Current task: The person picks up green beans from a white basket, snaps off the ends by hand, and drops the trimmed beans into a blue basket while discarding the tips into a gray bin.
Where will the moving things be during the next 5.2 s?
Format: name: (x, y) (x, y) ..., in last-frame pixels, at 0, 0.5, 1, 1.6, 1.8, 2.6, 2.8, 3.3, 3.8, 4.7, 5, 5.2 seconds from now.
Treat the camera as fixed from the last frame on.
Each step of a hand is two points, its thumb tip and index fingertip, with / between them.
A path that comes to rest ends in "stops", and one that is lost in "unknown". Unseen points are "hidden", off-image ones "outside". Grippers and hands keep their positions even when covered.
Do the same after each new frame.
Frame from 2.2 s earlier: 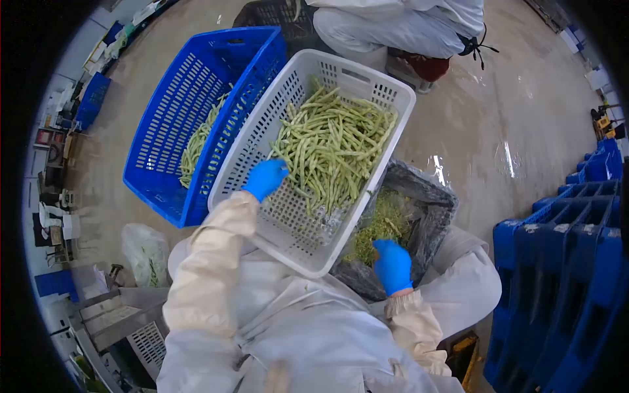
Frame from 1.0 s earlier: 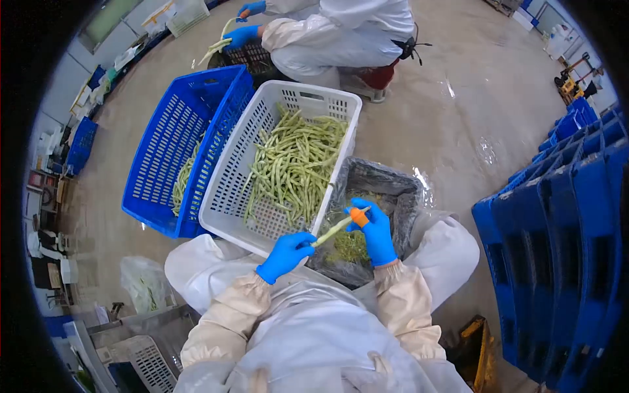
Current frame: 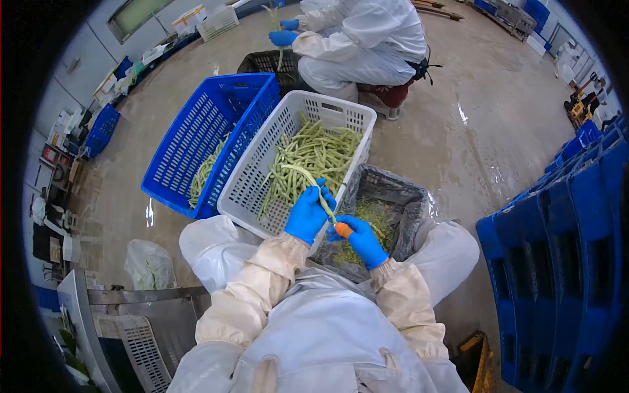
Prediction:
green bean: (314, 184) (318, 191) (333, 212) (322, 217) (212, 160) hidden hidden hidden hidden hidden hidden hidden
green bean: hidden hidden hidden hidden hidden hidden hidden (325, 181) (329, 204) (282, 173) (301, 181) (304, 185)
left hand: (313, 188)/(322, 180) (312, 186)/(320, 181) (325, 215)/(333, 221) (317, 208)/(322, 207) (211, 159)/(217, 158) (301, 184)/(294, 184) (302, 181)/(297, 182) (315, 180)/(321, 173) (317, 206)/(326, 196) (263, 168)/(265, 161) (283, 175)/(286, 169) (288, 178)/(292, 172)
right hand: (338, 227)/(332, 221) (339, 228)/(337, 227) (361, 212)/(360, 199) (350, 220)/(345, 219) (374, 216)/(373, 214) (346, 221)/(347, 214) (346, 224)/(347, 218) (350, 202)/(351, 197) (353, 214)/(348, 214) (376, 208)/(376, 200) (348, 214)/(345, 204) (349, 215)/(346, 211)

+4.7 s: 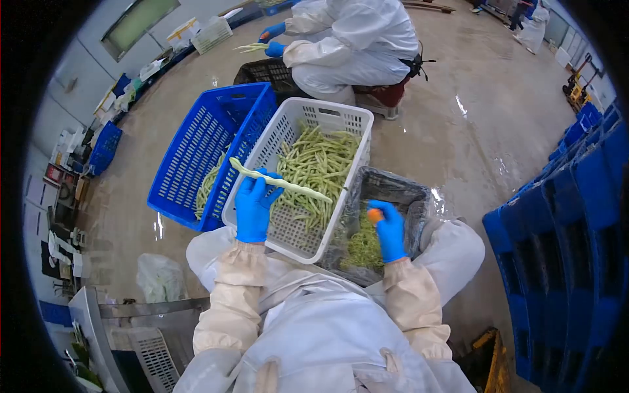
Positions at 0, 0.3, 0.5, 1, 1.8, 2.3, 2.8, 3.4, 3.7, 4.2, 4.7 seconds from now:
green bean: (280, 183) (299, 190) (303, 193) (315, 213) hidden hidden hidden hidden hidden hidden hidden
green bean: hidden hidden hidden hidden hidden hidden hidden (322, 202) (328, 212) (294, 187) (308, 185)
left hand: (261, 179)/(263, 172) (280, 185)/(284, 178) (286, 188)/(290, 182) (302, 201)/(310, 197) (193, 155)/(192, 153) (276, 185)/(275, 185) (292, 182)/(291, 179) (320, 207)/(326, 197) (321, 218)/(326, 206) (286, 178)/(292, 169) (296, 173)/(301, 163)
right hand: (376, 211)/(376, 203) (349, 219)/(345, 209) (350, 220)/(347, 216) (345, 225)/(339, 223) (405, 203)/(404, 202) (379, 208)/(379, 202) (360, 212)/(360, 208) (354, 209)/(348, 205) (355, 217)/(348, 215) (383, 212)/(379, 209) (337, 229)/(329, 226)

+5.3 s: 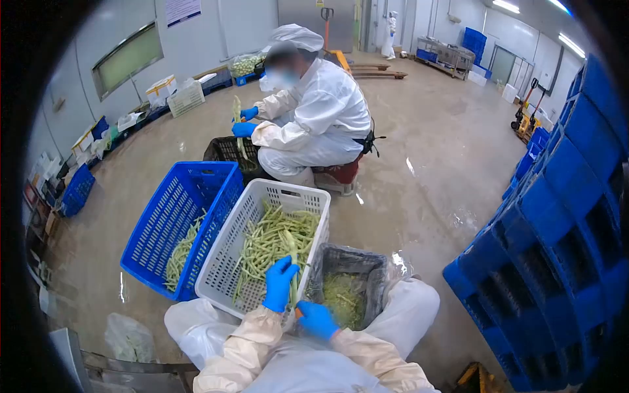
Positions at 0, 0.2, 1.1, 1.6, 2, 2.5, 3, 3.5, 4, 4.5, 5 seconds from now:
green bean: hidden hidden hidden (268, 246) (290, 272) (306, 288) (251, 266) (265, 273) (270, 275) (289, 294) (155, 224)
left hand: (294, 266)/(294, 257) (293, 284)/(293, 274) (270, 261)/(266, 256) (267, 254)/(267, 249) (289, 282)/(298, 274) (295, 291)/(307, 283) (228, 260)/(233, 252) (240, 264)/(243, 252) (258, 272)/(262, 266) (285, 285)/(293, 280) (162, 238)/(159, 228)
right hand: (298, 310)/(300, 308) (313, 293)/(312, 292) (320, 296)/(324, 289) (314, 285)/(316, 279) (317, 285)/(315, 279) (320, 293)/(316, 293) (374, 275)/(371, 272) (312, 292)/(308, 283) (316, 290)/(314, 287) (309, 295)/(305, 292) (357, 283)/(358, 278)

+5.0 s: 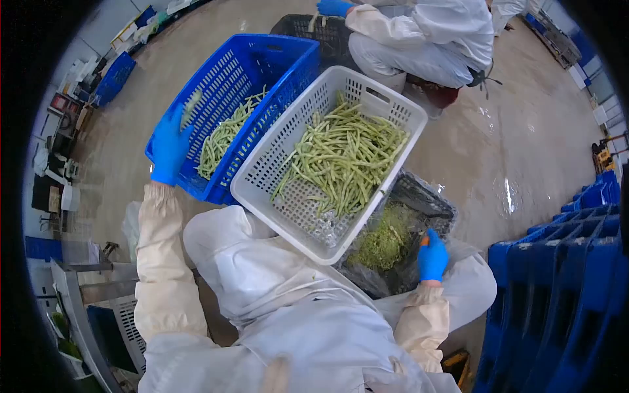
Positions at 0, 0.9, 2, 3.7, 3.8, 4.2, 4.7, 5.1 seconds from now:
green bean: hidden (344, 162) (369, 234) (287, 192) (214, 156) hidden hidden hidden
left hand: (195, 128)/(194, 113) (337, 162)/(340, 159) (354, 224)/(363, 216) (250, 162)/(260, 162) (196, 134)/(204, 130) (281, 124)/(277, 117) (324, 174)/(323, 171) (336, 151)/(339, 146)
right hand: (429, 238)/(432, 233) (385, 221)/(387, 213) (422, 241)/(415, 236) (400, 234)/(398, 232) (411, 233)/(409, 231) (401, 244)/(408, 241) (375, 235)/(380, 228) (384, 224)/(386, 217)

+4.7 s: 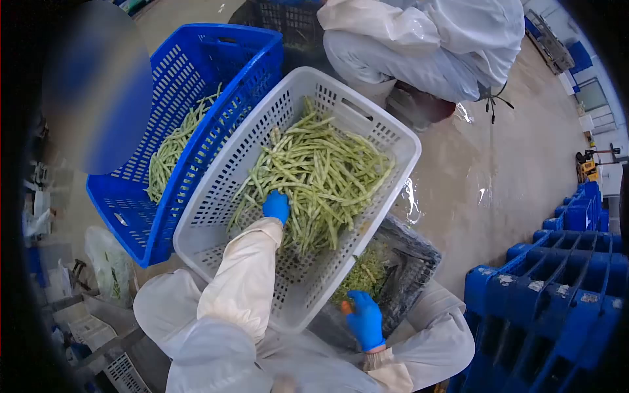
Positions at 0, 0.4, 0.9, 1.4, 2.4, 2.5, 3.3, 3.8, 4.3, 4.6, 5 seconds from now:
green bean: hidden (296, 199) (338, 330) (344, 335) (309, 335) (309, 329) (323, 321) (101, 233) hidden hidden hidden
left hand: (286, 204)/(285, 200) (295, 211)/(301, 200) (335, 335)/(345, 326) (344, 342)/(350, 332) (303, 326)/(326, 304) (311, 320)/(313, 293) (327, 334)/(322, 331) (79, 223)/(91, 215) (285, 235)/(278, 231) (286, 230)/(282, 224) (304, 245)/(318, 239)
right hand: (345, 305)/(352, 295) (357, 306)/(360, 296) (352, 340)/(351, 331) (351, 342)/(349, 336) (341, 350)/(337, 344) (338, 349)/(334, 343) (338, 340)/(331, 336) (399, 303)/(397, 300) (356, 298)/(364, 291) (344, 298)/(350, 290) (351, 302)/(355, 290)

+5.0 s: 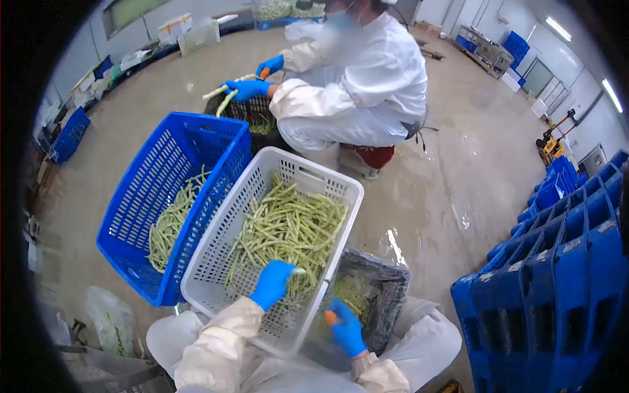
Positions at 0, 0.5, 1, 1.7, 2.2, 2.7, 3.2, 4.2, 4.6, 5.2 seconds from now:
green bean: (297, 271) (315, 330) (318, 330) (300, 322) (316, 333) (309, 329) (109, 224) hidden hidden hidden
green bean: hidden hidden hidden hidden hidden hidden hidden (253, 270) (318, 317) (330, 336)
left hand: (285, 277)/(294, 271) (300, 332)/(314, 325) (311, 334)/(321, 327) (287, 314)/(293, 303) (306, 337)/(312, 322) (309, 332)/(311, 329) (120, 216)/(113, 209) (259, 265)/(258, 268) (313, 306)/(324, 305) (326, 340)/(330, 336)
right hand: (329, 315)/(332, 306) (327, 338)/(321, 335) (330, 338)/(323, 336) (343, 338)/(341, 327) (335, 344)/(333, 337) (325, 337)/(324, 332) (361, 321)/(364, 317) (336, 322)/(337, 317) (338, 330)/(340, 315) (342, 341)/(343, 333)

